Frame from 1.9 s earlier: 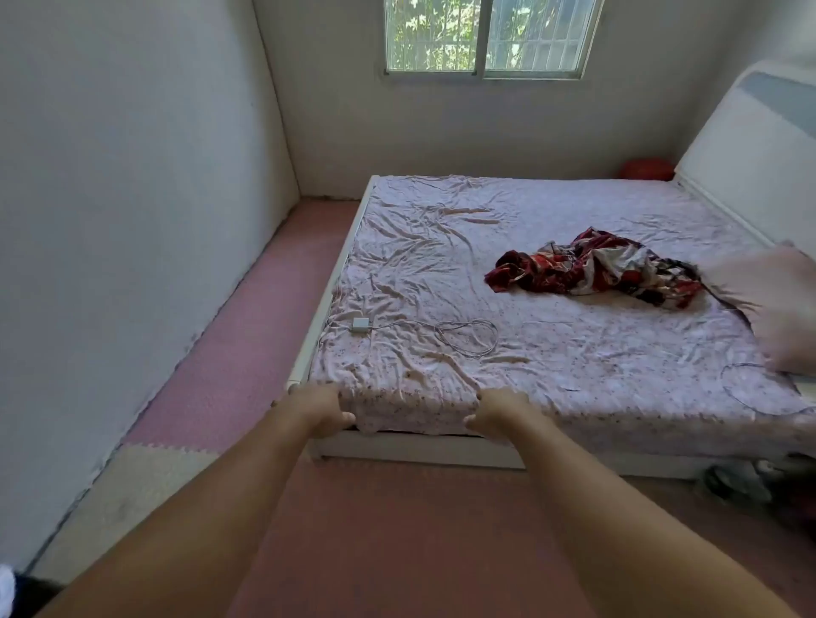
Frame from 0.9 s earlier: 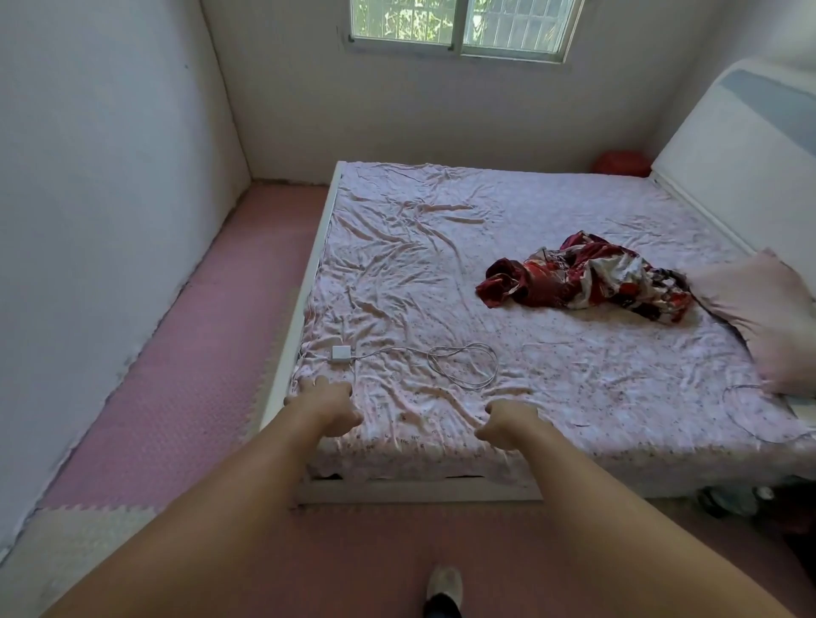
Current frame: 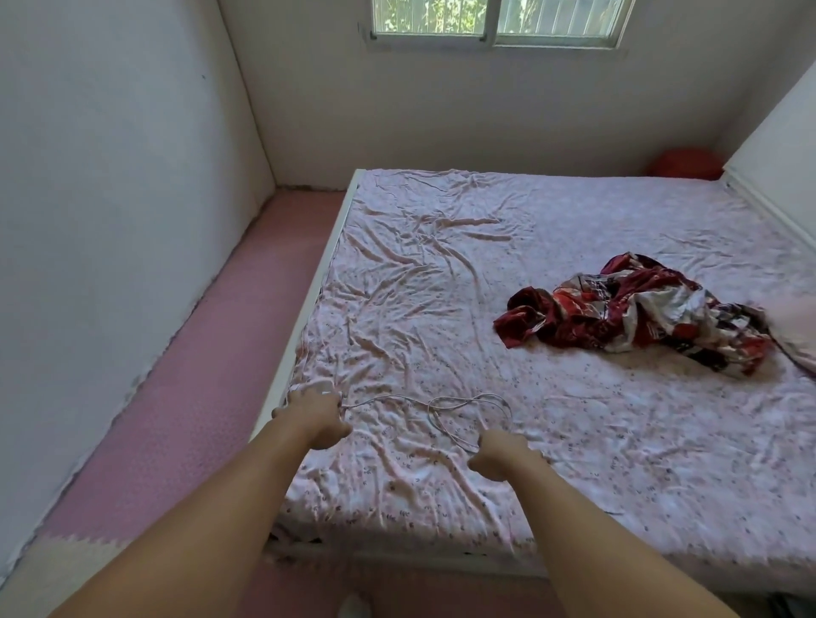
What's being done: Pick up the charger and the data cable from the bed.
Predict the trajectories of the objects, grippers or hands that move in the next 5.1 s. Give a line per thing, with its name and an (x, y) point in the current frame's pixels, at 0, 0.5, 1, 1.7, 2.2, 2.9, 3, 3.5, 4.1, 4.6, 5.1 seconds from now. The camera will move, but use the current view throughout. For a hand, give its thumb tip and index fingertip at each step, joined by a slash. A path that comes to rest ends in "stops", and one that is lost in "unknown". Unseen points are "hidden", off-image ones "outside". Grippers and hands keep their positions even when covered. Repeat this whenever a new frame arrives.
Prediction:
white charger block: (331, 400) (331, 400) (331, 400) (331, 400) (332, 400) (332, 399) (331, 399) (329, 401) (333, 392) (391, 387) (502, 394)
white data cable: (444, 409) (444, 409) (444, 409) (444, 409) (448, 408) (439, 398) (439, 399) (436, 401) (436, 405) (442, 438) (560, 521)
left hand: (349, 424)/(337, 408) (349, 377)/(345, 353) (334, 386)/(334, 371) (342, 414)/(339, 392) (333, 413)/(338, 389) (346, 404)/(340, 392) (344, 401)/(340, 391) (340, 405)/(323, 399) (344, 389)/(331, 383) (397, 391)/(397, 371) (511, 404)/(525, 379)
right hand: (477, 464)/(480, 462) (460, 427)/(465, 425) (444, 429)/(465, 423) (456, 416)/(486, 421) (451, 400)/(479, 412) (451, 407)/(452, 400) (451, 409)/(452, 403) (449, 406)/(453, 401) (452, 415)/(456, 403) (487, 428)/(483, 407) (623, 516)/(689, 550)

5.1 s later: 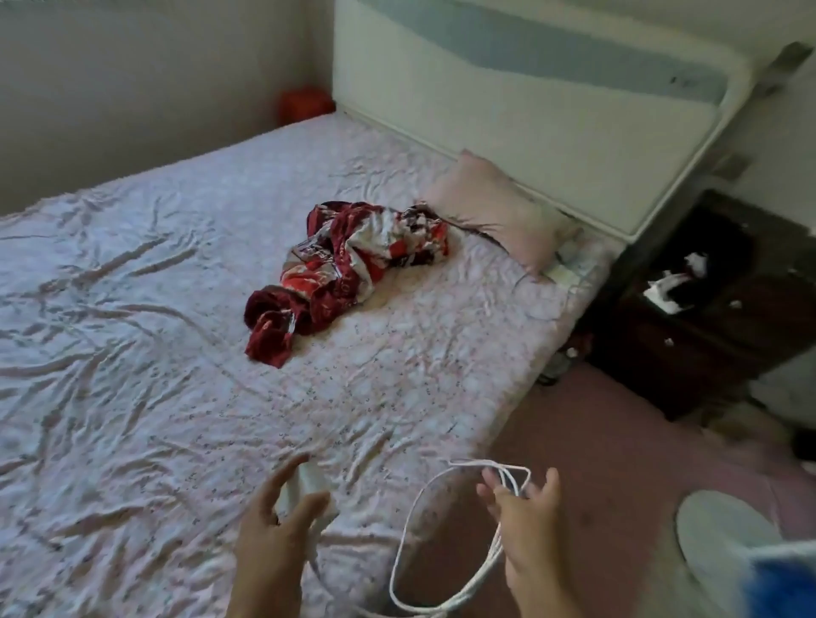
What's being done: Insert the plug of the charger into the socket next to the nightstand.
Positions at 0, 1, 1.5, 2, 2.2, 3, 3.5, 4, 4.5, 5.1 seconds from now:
white charger block: (310, 494) (772, 356) (772, 290) (763, 229) (771, 222) (784, 196) (769, 161) (770, 154) (802, 147) (788, 147)
white data cable: (453, 542) outside outside outside outside outside outside outside outside outside
left hand: (328, 492)/(321, 452) (777, 336)/(757, 312) (789, 272)/(758, 266) (780, 216)/(753, 214) (785, 207)/(759, 208) (800, 183)/(761, 192) (782, 156)/(758, 165) (781, 148)/(757, 159) (810, 147)/(786, 154) (795, 146)/(773, 155)
right hand: (487, 481)/(533, 455) outside outside outside outside outside outside outside outside outside

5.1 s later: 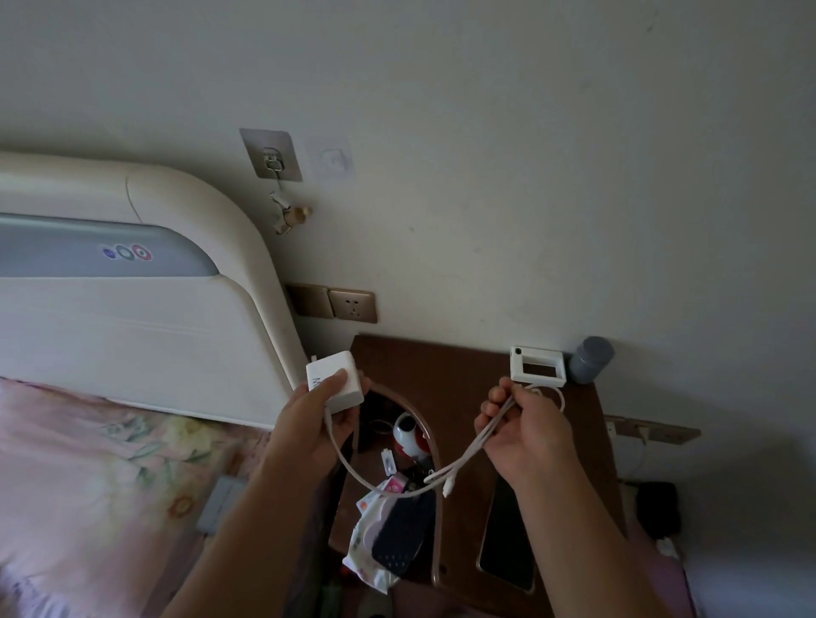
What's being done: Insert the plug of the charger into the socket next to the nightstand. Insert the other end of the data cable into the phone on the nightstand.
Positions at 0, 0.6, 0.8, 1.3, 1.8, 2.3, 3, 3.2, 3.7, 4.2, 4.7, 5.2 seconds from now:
white charger block: (334, 381) (340, 343) (344, 340) (351, 328) (348, 326) stops
white data cable: (455, 465) (408, 425) (407, 414) (405, 399) (400, 401) (398, 399) (404, 398) (404, 397) (411, 399) (423, 413) (476, 461) (515, 500)
left hand: (344, 376)/(339, 371) (331, 337)/(333, 322) (340, 333)/(340, 318) (352, 320)/(346, 305) (348, 320)/(341, 306) (348, 313)/(341, 301) (350, 308)/(342, 301) (351, 308)/(343, 302) (348, 306)/(341, 302) (326, 362)/(329, 345) (373, 391)/(385, 377) (427, 483)/(450, 487)
right hand: (504, 387)/(500, 380) (447, 373)/(439, 366) (445, 366)/(435, 360) (430, 361)/(421, 356) (424, 365)/(415, 359) (423, 363)/(414, 357) (426, 364)/(417, 357) (425, 364)/(416, 358) (432, 374)/(422, 370) (454, 400)/(438, 397) (494, 457)/(478, 430) (556, 508)/(539, 464)

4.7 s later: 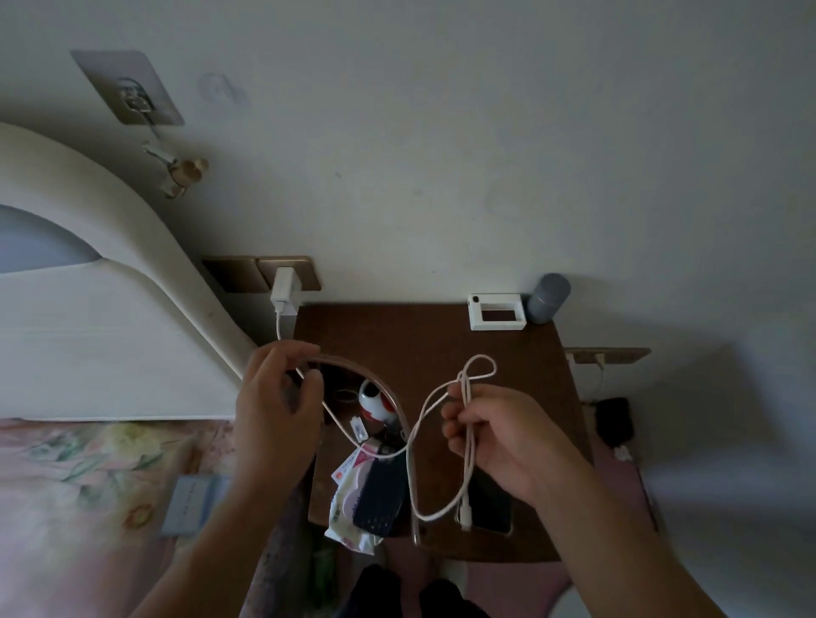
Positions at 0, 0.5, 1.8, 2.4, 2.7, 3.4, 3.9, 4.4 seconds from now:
white data cable: (440, 427) (484, 466) outside outside hidden hidden hidden outside
left hand: (313, 371)/(325, 354) (385, 469)/(409, 472) outside outside outside outside outside (487, 508)/(482, 414)
right hand: (459, 420)/(439, 393) (527, 467)/(505, 424) outside outside unknown

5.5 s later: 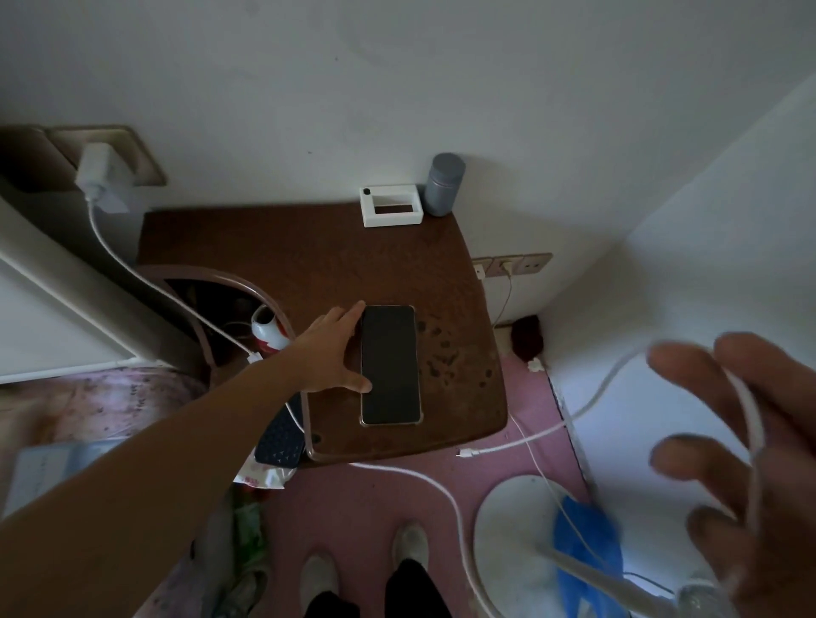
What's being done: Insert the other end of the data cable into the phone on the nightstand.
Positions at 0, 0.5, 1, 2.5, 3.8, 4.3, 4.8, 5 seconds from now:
white data cable: hidden hidden hidden (381, 485) (376, 506) (379, 495) (385, 490) (384, 489)

